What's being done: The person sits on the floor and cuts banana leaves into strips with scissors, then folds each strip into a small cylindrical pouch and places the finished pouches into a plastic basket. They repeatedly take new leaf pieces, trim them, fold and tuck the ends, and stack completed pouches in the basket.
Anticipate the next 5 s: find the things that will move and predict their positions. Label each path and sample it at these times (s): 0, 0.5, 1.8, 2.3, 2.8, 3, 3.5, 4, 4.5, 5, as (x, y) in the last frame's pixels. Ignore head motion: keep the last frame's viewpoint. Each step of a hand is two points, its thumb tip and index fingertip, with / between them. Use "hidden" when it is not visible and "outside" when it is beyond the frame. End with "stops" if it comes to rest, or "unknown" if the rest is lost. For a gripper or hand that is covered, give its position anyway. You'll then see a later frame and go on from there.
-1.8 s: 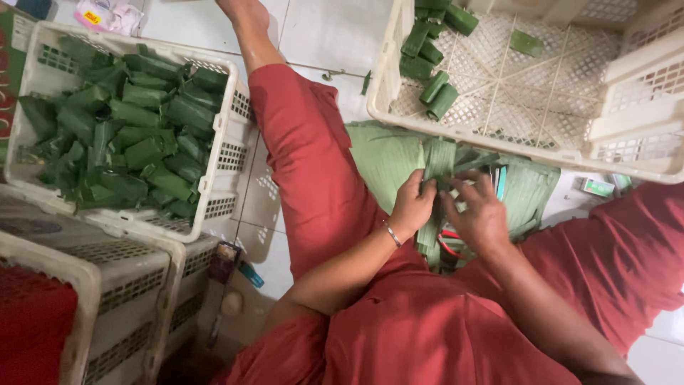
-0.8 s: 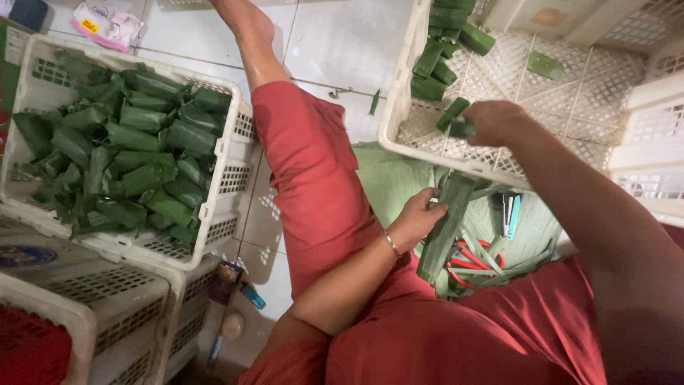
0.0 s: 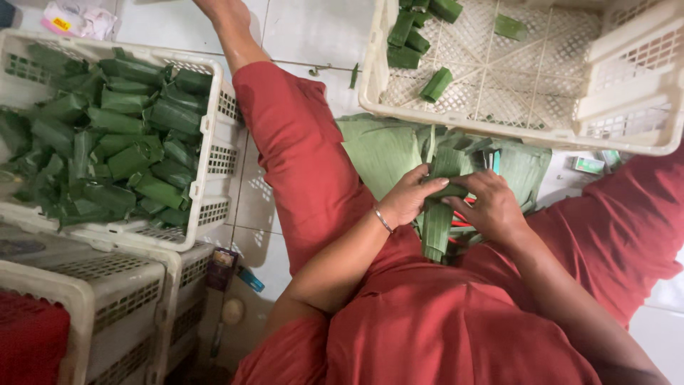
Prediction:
dark green banana leaf strip: (440, 205) (451, 184) (445, 224) (475, 188) (492, 186) (488, 185) (502, 177) (460, 200) hidden hidden
banana leaf wrapper sheet: hidden hidden (468, 186) (468, 186) (468, 186) (469, 176) (483, 177) (442, 192) (468, 211) (460, 215)
left hand: (443, 179)/(448, 172) (445, 185)/(453, 182) (450, 223)/(437, 223) (474, 179)/(473, 164) (440, 184)/(439, 174) (444, 174)/(437, 173) (471, 174)/(466, 171) (429, 169)/(452, 166) (458, 204)/(463, 186) (456, 210)/(462, 200)
right hand: (449, 203)/(454, 179) (462, 204)/(467, 195) (448, 234)/(446, 212) (475, 185)/(484, 177) (492, 180)/(504, 172) (490, 181)/(502, 174) (505, 178)/(515, 169) (472, 201)/(471, 186) (463, 204)/(464, 195) (479, 206)/(473, 197)

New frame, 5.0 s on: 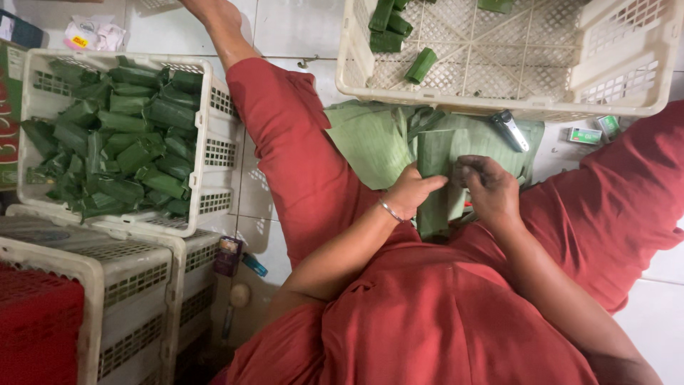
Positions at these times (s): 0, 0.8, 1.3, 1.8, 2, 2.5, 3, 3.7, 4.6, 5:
banana leaf wrapper sheet: (436, 180) (447, 169) (432, 193) (424, 197) (429, 205) (428, 213) (429, 213) (429, 216) (402, 192) (396, 198)
teal and metal stapler: (511, 130) (511, 130) (511, 130) (511, 130) (511, 130) (511, 130) (511, 130) (511, 130) (503, 124) (455, 172)
left hand: (444, 180)/(450, 170) (446, 172)/(447, 150) (440, 188)/(437, 170) (436, 192)/(429, 166) (440, 194)/(426, 166) (428, 180)/(431, 175) (431, 177)/(434, 171) (440, 180)/(434, 181) (401, 152)/(419, 163) (410, 159)/(419, 169)
right hand: (465, 173)/(459, 165) (461, 179)/(467, 158) (461, 172)/(456, 162) (457, 173)/(458, 156) (441, 175)/(441, 161) (453, 174)/(452, 170) (445, 183)/(449, 176) (449, 181)/(453, 174) (502, 132)/(512, 127) (459, 181)/(457, 169)

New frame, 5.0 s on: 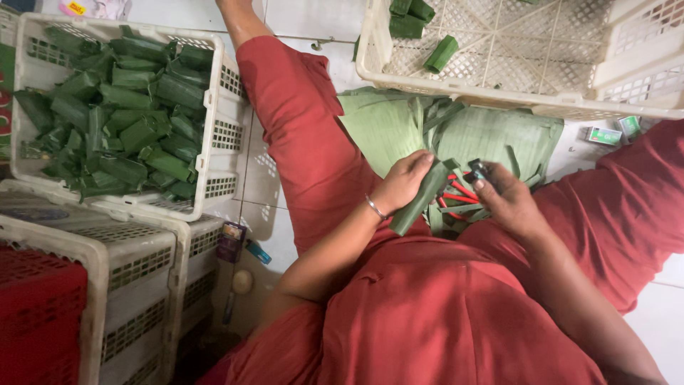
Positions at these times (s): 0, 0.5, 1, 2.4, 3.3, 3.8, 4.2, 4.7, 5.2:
banana leaf wrapper sheet: (420, 198) (408, 225) (404, 230) (451, 222) (449, 232) (444, 209) (427, 218) (424, 227) (297, 140)
teal and metal stapler: (478, 173) (461, 206) (451, 207) (492, 218) (482, 217) (485, 219) (460, 219) (451, 215) (419, 174)
left hand: (430, 157)/(437, 168) (445, 188)/(439, 187) (443, 196)/(437, 196) (453, 191)/(460, 183) (454, 214)/(447, 206) (442, 181)/(455, 185) (435, 193)/(436, 193) (440, 202)/(440, 200) (275, 133)/(299, 122)
right hand: (478, 182)/(475, 170) (443, 216)/(455, 180) (444, 217)/(454, 201) (474, 194)/(473, 189) (462, 212)/(467, 204) (477, 194)/(472, 192) (444, 229)/(459, 191) (441, 223)/(457, 209) (403, 183)/(416, 175)

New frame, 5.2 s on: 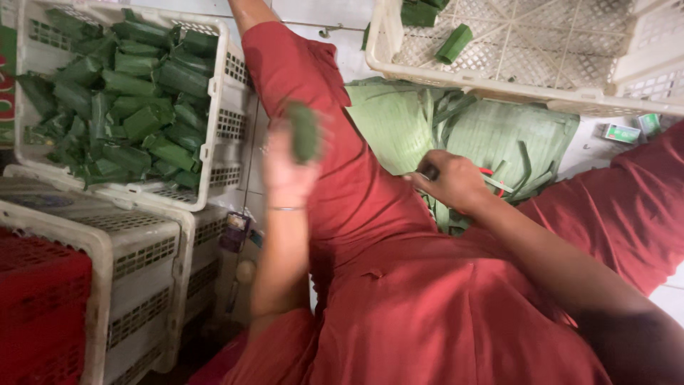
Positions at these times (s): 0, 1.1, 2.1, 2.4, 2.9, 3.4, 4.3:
banana leaf wrapper sheet: (303, 133) (125, 115) stops
teal and metal stapler: (429, 171) (518, 191) (483, 41) (507, 27) (506, 102) hidden hidden
pale green banana leaf piece: (390, 123) (473, 156) (457, 169) (459, 167) (457, 163) (458, 173) (458, 161)
small rolled banana leaf packet: (454, 44) (454, 44) (454, 44) (448, 62) (478, 88) (458, 159) hidden
left hand: (281, 125)/(306, 114) (455, 159)/(460, 145) (448, 157)/(450, 159) (449, 157)/(454, 154) (447, 148)/(457, 141) (456, 152)/(463, 143) (445, 148)/(458, 148)
right hand: (411, 179)/(425, 171) (491, 186)/(500, 175) (480, 35)/(468, 26) (462, 58)/(452, 58) (491, 102)/(482, 77) (482, 190)/(469, 155) (462, 182)/(466, 159)

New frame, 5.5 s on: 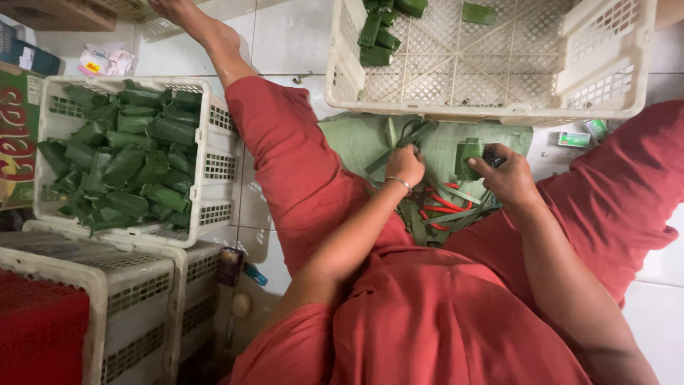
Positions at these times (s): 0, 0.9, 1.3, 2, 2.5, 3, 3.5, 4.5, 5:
teal and metal stapler: (493, 161) (481, 168) (472, 179) (452, 190) (463, 195) (450, 216) (449, 206) (463, 200) (462, 234)
banana leaf wrapper sheet: (444, 150) (444, 160) (446, 188) (431, 185) (429, 197) (415, 218) (405, 233) (415, 239) (406, 223)
left hand: (424, 150)/(419, 149) (426, 152)/(437, 150) (449, 182)/(447, 164) (443, 170)/(441, 166) (430, 184)/(427, 178) (418, 174)/(418, 175) (408, 193)/(416, 189) (434, 199)/(430, 197) (421, 184)/(437, 189)
right hand: (470, 161)/(476, 154) (461, 167)/(460, 156) (450, 183)/(447, 167) (435, 194)/(439, 171) (442, 192)/(446, 177) (429, 176)/(427, 176) (427, 202)/(428, 193) (445, 199)/(446, 189) (466, 198)/(458, 195)

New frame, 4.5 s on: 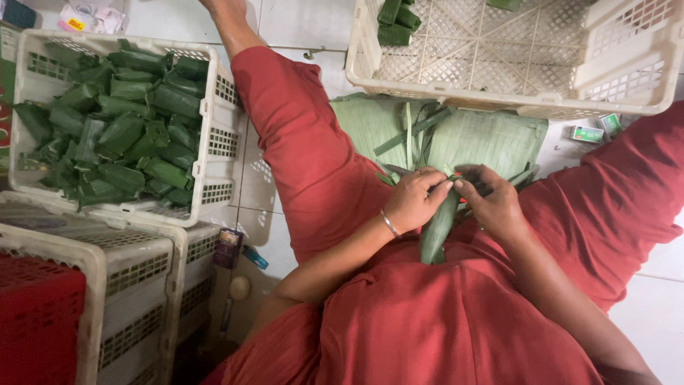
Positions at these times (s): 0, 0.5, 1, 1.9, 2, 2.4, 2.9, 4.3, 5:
teal and metal stapler: (478, 187) (473, 221) (457, 217) (496, 195) (497, 200) (490, 209) (484, 214) (482, 221) (458, 225)
banana leaf wrapper sheet: (439, 222) (429, 206) (408, 232) (435, 193) (441, 179) (453, 201) (443, 228) (447, 231) (425, 222)
left hand: (451, 184)/(446, 182) (436, 169)/(450, 174) (436, 200)/(438, 196) (411, 154)/(443, 163) (409, 149)/(443, 153) (459, 211)/(450, 170) (443, 203)/(449, 195) (454, 200)/(452, 197) (433, 198)/(435, 197)
right hand: (459, 185)/(460, 175) (481, 185)/(471, 182) (441, 231)/(453, 196) (473, 192)/(478, 167) (476, 201)/(482, 174) (471, 210)/(479, 196) (465, 196)/(465, 191) (463, 202)/(464, 201) (445, 236)/(458, 197)

